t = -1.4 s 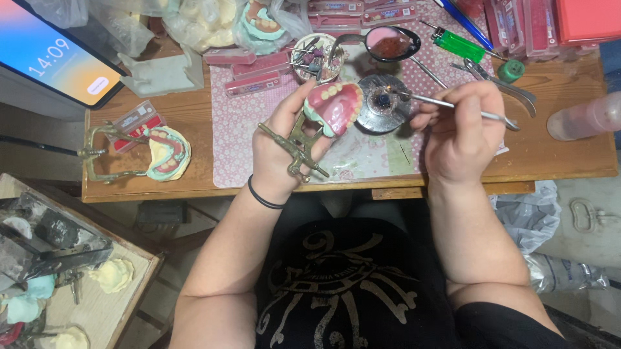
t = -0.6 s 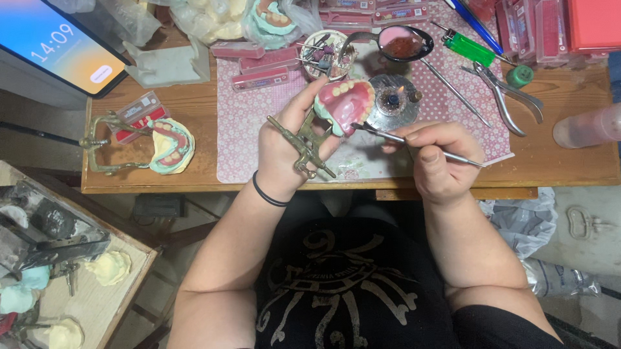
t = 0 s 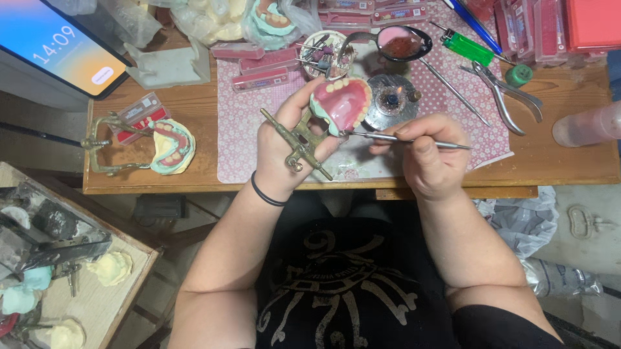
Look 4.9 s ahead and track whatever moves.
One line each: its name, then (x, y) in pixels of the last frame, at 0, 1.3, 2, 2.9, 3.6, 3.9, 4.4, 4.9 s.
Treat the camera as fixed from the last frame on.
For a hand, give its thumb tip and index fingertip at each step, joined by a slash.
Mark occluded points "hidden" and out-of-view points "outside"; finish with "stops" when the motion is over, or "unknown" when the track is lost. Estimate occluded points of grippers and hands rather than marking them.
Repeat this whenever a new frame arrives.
pink wax upper denture on brass articulator arm: (336, 107) (325, 101) (342, 118) (336, 110) (335, 120) (335, 121) (331, 122) (321, 108)
metal wax knife: (406, 140) (452, 105) (420, 140) (391, 166) (481, 82) (495, 88) (457, 125) (453, 124)
plastic alcohol torch bottle: (592, 126) (592, 126) (592, 126) (592, 126) (592, 126) (592, 126) (592, 126) (603, 118)
left hand: (344, 136)/(321, 80) (342, 132)/(326, 91) (343, 144)/(344, 127) (345, 139)/(328, 117) (339, 155)/(323, 97) (340, 156)/(312, 114) (313, 125)/(294, 92) (304, 108)/(299, 62)
right hand: (418, 140)/(399, 137) (480, 93)/(451, 96) (458, 142)/(428, 137) (381, 185)/(378, 164) (501, 73)/(482, 72) (512, 89)/(495, 83) (459, 129)/(455, 123) (581, 122)/outside

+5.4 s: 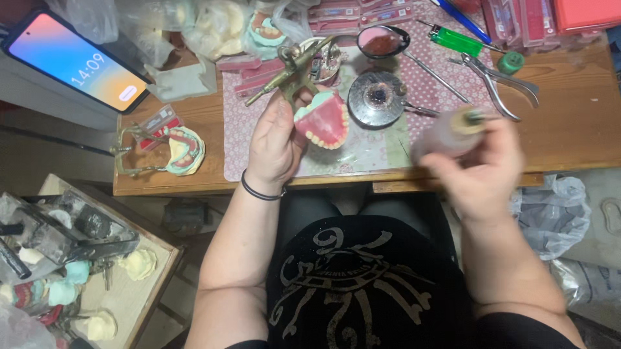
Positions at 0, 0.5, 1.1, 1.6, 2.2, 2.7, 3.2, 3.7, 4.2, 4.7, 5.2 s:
pink wax upper denture on brass articulator arm: (320, 114) (323, 113) (321, 111) (319, 113) (315, 114) (317, 112) (315, 115) (314, 119) (312, 124) (308, 127) (300, 127)
plastic alcohol torch bottle: (449, 135) (369, 153) (360, 155) (356, 157) (359, 160) (367, 157) (373, 151) (373, 145) (372, 144) (359, 145) (361, 150)
left hand: (284, 105)/(306, 93) (286, 103)/(304, 81) (291, 107)/(297, 70) (285, 106)/(299, 72) (279, 107)/(292, 74) (278, 102)/(286, 69) (276, 95)/(289, 69) (274, 100)/(295, 90) (278, 100)/(302, 91) (274, 97)/(302, 91) (266, 95)/(297, 101)
right hand: (426, 159)/(468, 119) (349, 173)/(373, 130) (339, 184)/(363, 134) (336, 188)/(359, 138) (342, 186)/(360, 141) (350, 175)/(367, 135) (352, 170)/(371, 128) (352, 165)/(371, 124) (349, 161)/(371, 119) (341, 164)/(358, 124) (344, 173)/(361, 131)

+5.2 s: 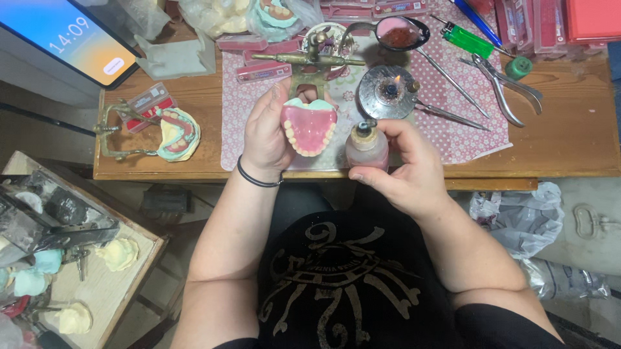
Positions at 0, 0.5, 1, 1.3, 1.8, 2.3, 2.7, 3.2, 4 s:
pink wax upper denture on brass articulator arm: (309, 120) (301, 118) (302, 116) (296, 110) (295, 95) (324, 87) (335, 91) (329, 88) (325, 87)
plastic alcohol torch bottle: (367, 147) (352, 154) (361, 144) (347, 153) (356, 139) (383, 139) (379, 128) (389, 124) (375, 140)
left hand: (275, 85)/(306, 92) (276, 83)/(310, 93) (275, 85)/(301, 84) (278, 89)/(293, 69) (270, 88)/(273, 62) (300, 111)/(288, 68) (321, 128)/(304, 102) (318, 125)/(299, 107) (316, 122)/(292, 106)
right hand: (353, 171)/(373, 128) (340, 183)/(359, 134) (349, 170)/(372, 126) (331, 179)/(352, 134) (336, 164)/(368, 122) (360, 164)/(399, 122) (355, 154)/(395, 110) (363, 148)/(402, 107) (354, 163)/(391, 120)

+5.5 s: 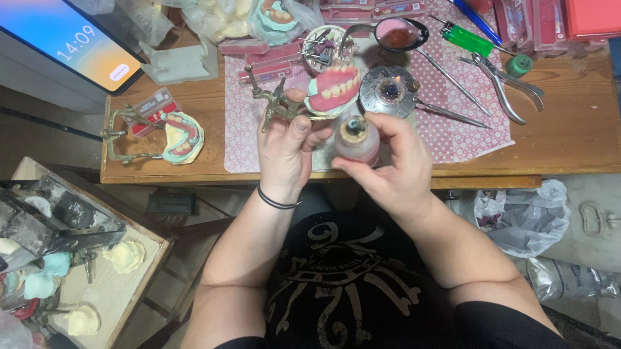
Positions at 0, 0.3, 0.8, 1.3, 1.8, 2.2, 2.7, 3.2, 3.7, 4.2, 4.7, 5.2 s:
pink wax upper denture on brass articulator arm: (327, 95) (320, 97) (315, 101) (307, 102) (304, 103) (309, 103) (312, 102) (324, 100) (322, 100) (319, 110) (306, 111) (311, 115)
plastic alcohol torch bottle: (356, 141) (375, 131) (369, 131) (367, 135) (368, 135) (343, 148) (377, 130) (371, 148) (390, 135) (464, 122) (360, 152) (374, 141)
left hand: (306, 115)/(299, 97) (295, 116)/(296, 99) (287, 119)/(293, 103) (275, 117)/(296, 105) (272, 118)/(296, 107) (279, 117)/(286, 102) (284, 116)/(289, 102) (309, 122)/(289, 103) (303, 111)/(293, 93) (295, 115)/(322, 98) (286, 113)/(322, 110) (291, 113)/(323, 111)
right hand: (334, 160)/(369, 115) (352, 149)/(392, 107) (346, 151)/(386, 105) (347, 154)/(382, 109) (346, 154)/(383, 107) (321, 166)/(354, 119) (354, 150)/(391, 104) (349, 173)/(389, 120) (367, 160)/(407, 109) (437, 138)/(487, 108) (339, 179)/(372, 125) (354, 160)/(387, 117)

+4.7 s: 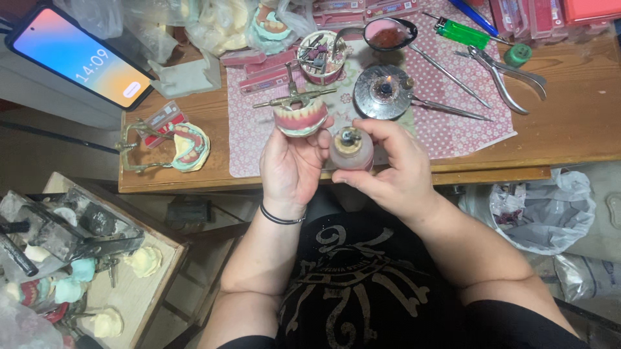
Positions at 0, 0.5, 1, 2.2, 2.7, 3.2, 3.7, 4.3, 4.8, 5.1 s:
pink wax upper denture on brass articulator arm: (300, 114) (305, 118) (301, 130) (295, 137) (303, 133) (303, 133) (298, 137) (284, 130) (283, 122) (303, 111)
plastic alcohol torch bottle: (351, 150) (366, 139) (359, 150) (357, 155) (364, 155) (370, 154) (367, 150) (342, 165) (579, 83) (614, 86)
left hand: (281, 118)/(315, 112) (285, 117)/(316, 113) (286, 127)/(315, 120) (278, 100)/(312, 100) (285, 97)/(316, 70) (286, 98)/(318, 94) (282, 95)/(298, 101) (272, 85)/(302, 55) (257, 89)/(293, 111) (280, 88)/(286, 91)
right hand: (333, 178)/(360, 124) (347, 159)/(375, 115) (343, 171)/(367, 123) (342, 180)/(356, 130) (349, 187)/(369, 130) (355, 184)/(375, 131) (350, 180)/(373, 126) (329, 194)/(348, 141) (544, 94)/(607, 64) (589, 86)/outside

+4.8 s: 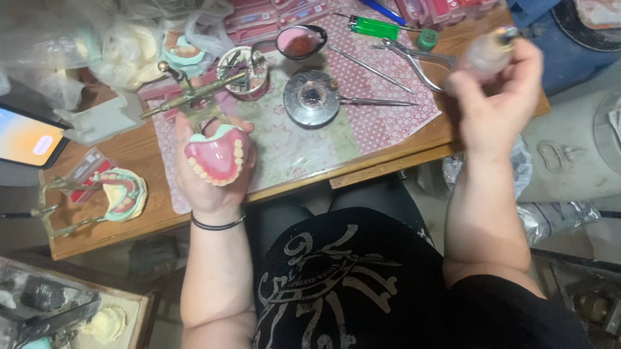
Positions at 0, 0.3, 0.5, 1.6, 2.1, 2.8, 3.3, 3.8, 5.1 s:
pink wax upper denture on brass articulator arm: (215, 148) (232, 134) (244, 132) (252, 138) (258, 143) (256, 147) (252, 154) (252, 142) (259, 146)
metal wax knife: (378, 102) (378, 102) (378, 102) (367, 75) (366, 80) (369, 79) (370, 82) (387, 55) (301, 117)
plastic alcohol torch bottle: (482, 60) (512, 56) (494, 68) stops
left hand: (180, 120)/(222, 137) (201, 116)/(209, 118) (210, 112)/(217, 117) (223, 110)/(232, 100) (231, 115)/(249, 99) (237, 117)/(243, 102) (233, 120)/(255, 124) (226, 110)/(239, 106) (230, 159)/(264, 169)
right hand: (456, 75)/(499, 41) (493, 60)/(533, 33) (470, 77)/(474, 85) (374, 64)/(358, 71) (378, 66)/(365, 75) (380, 64)/(367, 75) (383, 65)/(369, 75) (397, 48)/(392, 51) (271, 174)/(302, 121)

